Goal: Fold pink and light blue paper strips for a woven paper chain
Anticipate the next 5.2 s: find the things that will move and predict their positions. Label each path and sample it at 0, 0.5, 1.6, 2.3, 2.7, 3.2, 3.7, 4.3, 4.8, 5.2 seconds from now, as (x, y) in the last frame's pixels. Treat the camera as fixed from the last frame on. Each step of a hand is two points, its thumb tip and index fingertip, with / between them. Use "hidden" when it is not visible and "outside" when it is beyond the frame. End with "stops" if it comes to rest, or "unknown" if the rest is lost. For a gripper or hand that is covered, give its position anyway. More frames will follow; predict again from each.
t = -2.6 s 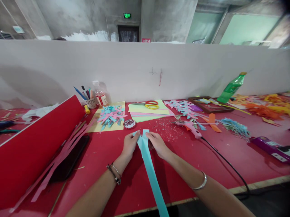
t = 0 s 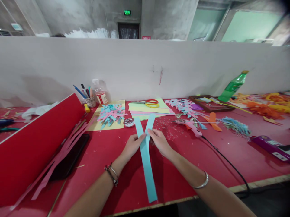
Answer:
light blue paper strip: (143, 148) (141, 145) (142, 139) (140, 134) (137, 130) (138, 128) (139, 127) (137, 126) (137, 122) (131, 120)
light blue paper strip: (147, 148) (148, 146) (147, 139) (147, 132) (147, 128) (144, 127) (147, 125) (150, 124) (145, 119) (151, 119)
left hand: (146, 133)/(145, 141) (144, 132)/(144, 140) (146, 133)/(145, 141) (144, 134)/(144, 143) (141, 131)/(141, 141) (143, 133)/(142, 141) (144, 134)/(144, 141) (143, 133)/(143, 140) (140, 132)/(140, 141) (136, 129)/(135, 138)
right hand: (148, 130)/(150, 138) (145, 133)/(144, 139) (148, 130)/(151, 138) (145, 132)/(148, 140) (145, 133)/(147, 140) (143, 134)/(145, 141) (146, 131)/(147, 138) (146, 131)/(148, 139) (143, 133)/(144, 143) (146, 131)/(148, 140)

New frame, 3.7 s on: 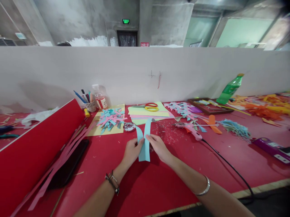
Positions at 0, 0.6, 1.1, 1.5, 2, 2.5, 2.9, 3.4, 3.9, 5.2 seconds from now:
light blue paper strip: (139, 131) (137, 130) (137, 127) (131, 125) (151, 147) (152, 184) (157, 163) (152, 156) (151, 168) (157, 160)
light blue paper strip: (147, 129) (150, 128) (145, 124) (151, 123) (150, 121) (165, 103) (149, 80) (147, 112) (148, 120) (148, 120)
left hand: (144, 139)/(144, 146) (143, 137)/(144, 145) (140, 136)/(140, 146) (136, 134)/(135, 143) (150, 159)/(147, 166) (140, 196)/(134, 206) (134, 177)/(134, 184) (123, 159)/(129, 160) (122, 161)/(129, 157) (141, 168)/(144, 160)
right hand: (146, 136)/(147, 143) (146, 135)/(148, 144) (143, 138)/(145, 147) (146, 135)/(148, 145) (149, 134)/(148, 132) (164, 104)/(164, 102) (151, 84)/(148, 82) (149, 121)/(147, 120) (143, 172)/(137, 162) (149, 167)/(145, 159)

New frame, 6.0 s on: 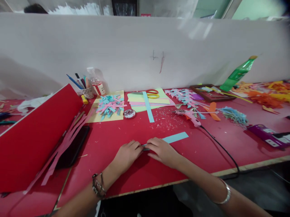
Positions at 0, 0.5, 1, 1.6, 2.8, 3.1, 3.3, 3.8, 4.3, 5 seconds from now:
light blue paper strip: (159, 143) (161, 142) (159, 143) (157, 143) (158, 143) (158, 142) (158, 141) (157, 141) (156, 142) (166, 146)
left hand: (140, 152)/(142, 149) (137, 151)/(135, 153) (135, 150)/(131, 152) (131, 150)/(129, 152) (127, 152)/(128, 151) (125, 158)/(133, 154) (125, 163)/(133, 156) (124, 166)/(132, 156) (129, 156)/(129, 149) (137, 131)/(136, 136)
right hand: (148, 154)/(145, 148) (146, 149)/(147, 149) (145, 147)/(148, 147) (145, 146)/(147, 147) (136, 148)/(139, 148) (137, 149)/(139, 148) (136, 150)/(139, 149) (136, 151)/(139, 149) (137, 153)/(138, 151) (142, 137)/(143, 141)

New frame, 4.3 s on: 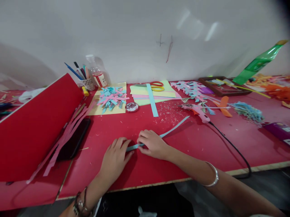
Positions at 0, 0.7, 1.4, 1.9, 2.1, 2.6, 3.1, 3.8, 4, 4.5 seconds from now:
light blue paper strip: (159, 137) (170, 142) (169, 141) (169, 140) (169, 140) (168, 139) (156, 136) (151, 138) stops
left hand: (130, 151)/(130, 143) (139, 125)/(138, 130) (135, 125)/(138, 131) (141, 131)/(142, 137) (140, 130)/(141, 136) (139, 129)/(137, 135) (129, 123)/(129, 127) (135, 138)/(137, 135) (139, 140)/(141, 137) (141, 138)/(140, 139)
right hand: (139, 148)/(140, 146) (144, 132)/(145, 136) (144, 132)/(145, 139) (145, 133)/(148, 141) (145, 133)/(146, 140) (145, 134)/(145, 141) (145, 136)/(146, 141) (146, 141)/(146, 139) (146, 140)/(146, 140) (151, 136)/(153, 138)

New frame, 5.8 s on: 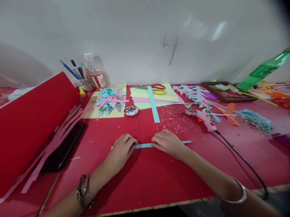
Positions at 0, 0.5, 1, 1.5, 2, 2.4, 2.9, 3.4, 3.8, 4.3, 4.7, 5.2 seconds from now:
light blue paper strip: (150, 145) (152, 145) (151, 145) (150, 145) (149, 144) (149, 144) (151, 143) (144, 138) (151, 137) (146, 136) (144, 140) (141, 152)
left hand: (135, 145)/(137, 146) (155, 170)/(148, 147) (162, 173)/(155, 145) (161, 172)/(155, 145) (160, 171)/(154, 145) (160, 170)/(154, 144) (152, 158)/(151, 142) (139, 136)/(137, 137) (134, 128)/(131, 123) (148, 137)/(149, 142) (149, 141)/(150, 147) (148, 144)/(148, 152)
right hand: (152, 145)/(155, 144) (153, 145)/(155, 144) (166, 143)/(169, 145) (172, 142)/(175, 144) (175, 141)/(179, 143) (185, 140)/(187, 142) (196, 138)/(193, 132) (152, 136)/(151, 139) (150, 137)/(151, 144) (147, 132)/(146, 134) (143, 137)/(145, 138) (144, 139)/(147, 148)

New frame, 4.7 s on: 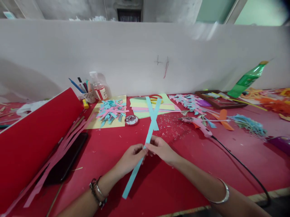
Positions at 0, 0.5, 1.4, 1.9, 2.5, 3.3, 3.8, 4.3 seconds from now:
light blue paper strip: (145, 148) (143, 159) (133, 167) (134, 167) (133, 166) (143, 151) (142, 150) (139, 146)
left hand: (149, 148)/(151, 155) (149, 151)/(149, 160) (147, 153)/(145, 162) (148, 153)/(146, 163) (146, 148)/(145, 163) (144, 142)/(144, 146) (142, 141)/(141, 147) (136, 137)/(135, 142)
right hand: (144, 145)/(145, 145) (145, 146)/(148, 155) (149, 140)/(155, 151) (169, 121)/(167, 130) (152, 141)/(145, 141) (142, 148)/(141, 154) (141, 149)/(142, 156) (142, 150)/(145, 158)

